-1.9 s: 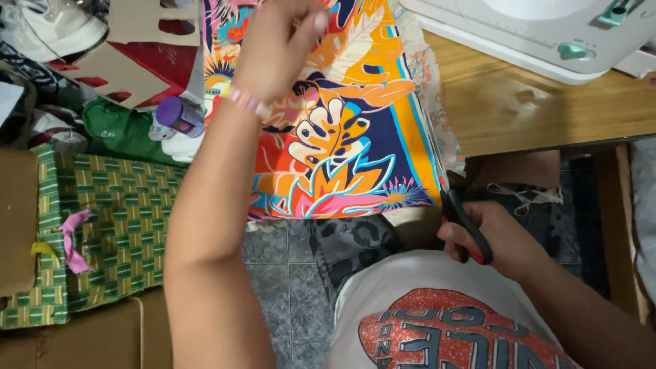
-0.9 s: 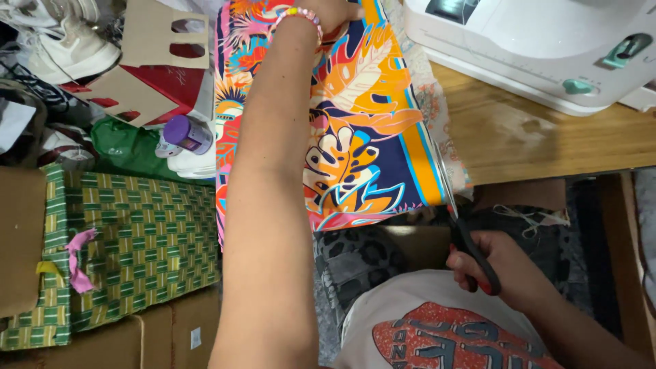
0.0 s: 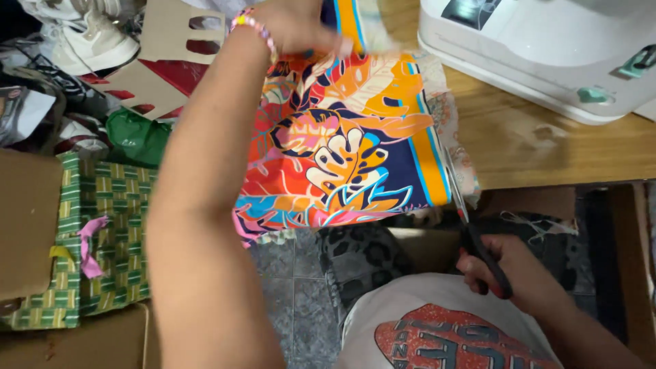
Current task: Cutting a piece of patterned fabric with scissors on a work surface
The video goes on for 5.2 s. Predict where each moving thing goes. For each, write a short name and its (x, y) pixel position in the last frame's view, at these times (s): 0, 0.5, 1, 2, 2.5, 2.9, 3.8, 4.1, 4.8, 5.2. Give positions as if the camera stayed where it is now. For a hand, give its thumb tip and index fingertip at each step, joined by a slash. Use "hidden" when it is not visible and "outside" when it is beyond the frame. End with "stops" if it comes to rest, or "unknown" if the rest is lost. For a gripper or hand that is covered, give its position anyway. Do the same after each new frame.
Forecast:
colorful patterned fabric: (326, 128) (338, 143) (349, 152) (354, 170) (359, 162) (356, 161) (354, 165) (355, 165) (354, 163) (347, 163)
black and red handled scissors: (467, 225) (475, 220) (489, 218) (497, 166) (499, 166) (489, 157) (477, 147) (481, 148) (481, 143) (492, 144)
left hand: (347, 52)/(339, 18) (363, 55)/(368, 33) (376, 83)/(376, 76) (374, 124)/(374, 81) (367, 102)/(364, 55) (366, 109)/(361, 65) (376, 116)/(373, 71) (380, 116)/(375, 73) (362, 120)/(356, 60) (339, 107)/(346, 62)
right hand: (459, 260)/(466, 268) (470, 263)/(479, 272) (483, 265)/(490, 269) (490, 210)/(540, 204) (493, 214)/(533, 201) (485, 211)/(522, 183) (479, 203)/(525, 173) (480, 198)/(527, 179) (479, 189)/(530, 174) (489, 186)/(532, 177)

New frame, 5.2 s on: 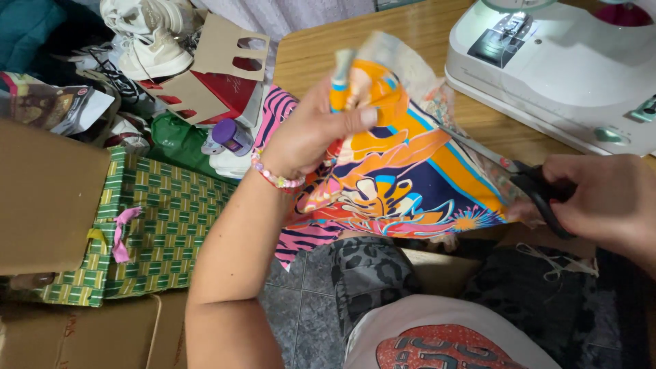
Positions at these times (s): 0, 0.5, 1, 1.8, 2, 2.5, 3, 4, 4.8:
black and red handled scissors: (512, 169) (507, 171) (489, 170) (477, 167) (479, 166) (470, 161) (479, 163) (470, 161) (464, 156)
left hand: (376, 119)/(385, 82) (392, 107)/(392, 97) (392, 116)/(388, 87) (392, 118)/(384, 88) (394, 120)/(385, 90) (403, 125)/(399, 86) (398, 129)/(390, 107) (408, 128)/(400, 134) (411, 136)/(402, 143)
right hand: (508, 209)/(551, 204) (504, 209)/(544, 202) (484, 221)/(512, 203) (470, 209)/(513, 198) (472, 211)/(515, 206) (465, 209)/(493, 192) (471, 208)/(516, 199) (465, 214)/(485, 190) (462, 203)/(496, 189)

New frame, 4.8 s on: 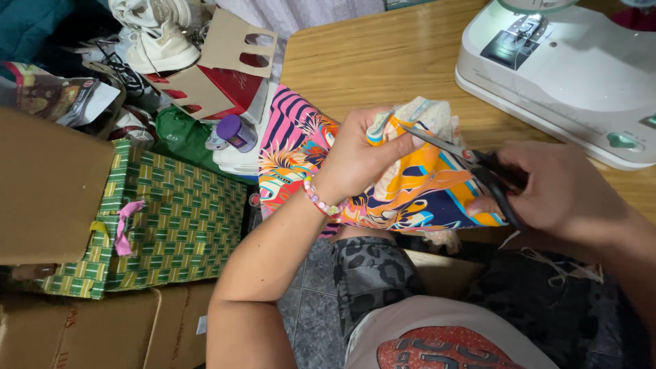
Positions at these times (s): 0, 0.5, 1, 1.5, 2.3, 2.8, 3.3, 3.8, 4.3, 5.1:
colorful patterned fabric: (383, 182) (376, 176) (372, 177) (371, 179) (369, 177) (363, 174) (365, 179) stops
left hand: (423, 138)/(414, 145) (404, 129)/(404, 121) (407, 126)/(396, 130) (409, 132)/(385, 142) (399, 133)/(404, 100) (393, 129)/(382, 112) (408, 136)/(403, 136) (406, 138)/(393, 142) (409, 145)/(407, 137) (409, 141)/(390, 143)

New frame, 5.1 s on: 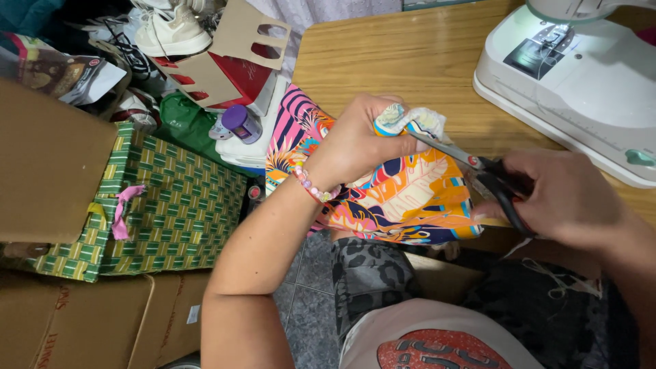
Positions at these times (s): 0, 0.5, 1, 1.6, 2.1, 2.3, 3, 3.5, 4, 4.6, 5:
colorful patterned fabric: (377, 182) (375, 180) (372, 180) (366, 175) (364, 171) (365, 170) (371, 177) stops
black and red handled scissors: (479, 166) (483, 167) (484, 166) (493, 164) (496, 165) (496, 165) (488, 167) (483, 165) (490, 166) (479, 163) (476, 163)
left hand: (427, 144)/(408, 144) (424, 138)/(410, 141) (425, 140)/(421, 137) (374, 136)/(363, 116) (373, 128)/(365, 99) (383, 127)/(381, 88) (423, 140)/(421, 129) (426, 144)/(415, 141) (419, 132)/(413, 130) (425, 135)/(405, 139) (418, 133)/(419, 134)
right hand: (476, 212)/(506, 196) (478, 212)/(515, 199) (478, 207)/(520, 197) (487, 208)/(519, 199) (488, 207)/(531, 203) (490, 205)/(533, 203) (483, 209)/(520, 199) (478, 212)/(515, 198) (485, 206)/(519, 198) (471, 207)/(502, 195) (468, 211)/(497, 195)

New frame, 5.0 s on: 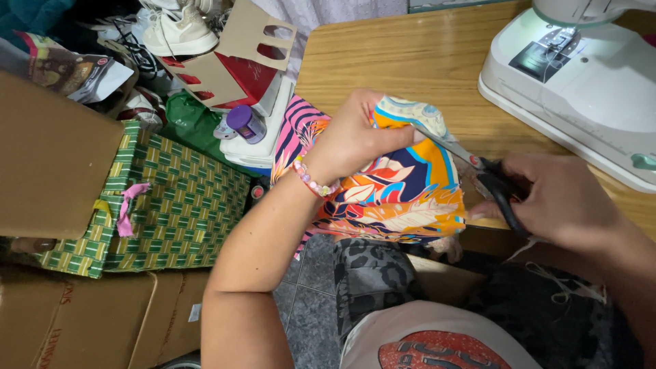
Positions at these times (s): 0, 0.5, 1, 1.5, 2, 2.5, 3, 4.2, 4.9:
colorful patterned fabric: (373, 178) (371, 180) (373, 183) (365, 183) (359, 182) (362, 179) (363, 181) (364, 184) (366, 187)
left hand: (422, 135)/(422, 136) (421, 134)/(417, 139) (425, 139)/(431, 136) (390, 122)/(373, 102) (386, 113)/(371, 100) (376, 96)/(377, 83) (388, 87)/(387, 96) (421, 134)/(422, 137) (424, 134)/(419, 137)
right hand: (471, 213)/(500, 198) (471, 206)/(502, 198) (464, 208)/(492, 192) (477, 207)/(511, 199) (480, 206)/(520, 201) (482, 205)/(520, 201) (480, 205)/(515, 201) (465, 207)/(494, 191) (461, 202)/(497, 192)

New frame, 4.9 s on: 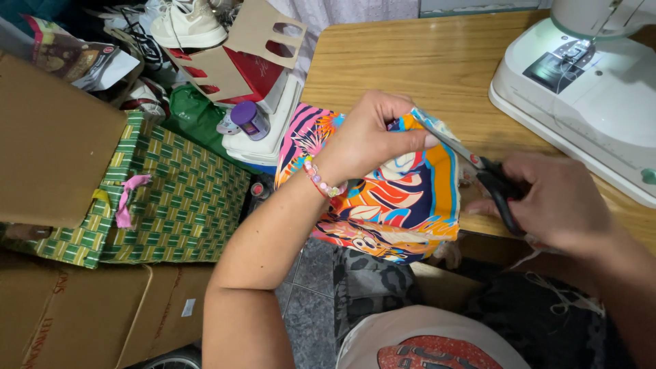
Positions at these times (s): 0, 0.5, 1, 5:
black and red handled scissors: (480, 166) (475, 161) (469, 157) (522, 158)
left hand: (437, 138)/(431, 142) (433, 133)/(433, 135) (439, 136)/(430, 144) (433, 102)/(418, 84)
right hand: (467, 209)/(504, 200) (460, 208)/(498, 197) (454, 207)/(492, 194) (448, 290)/(438, 284)

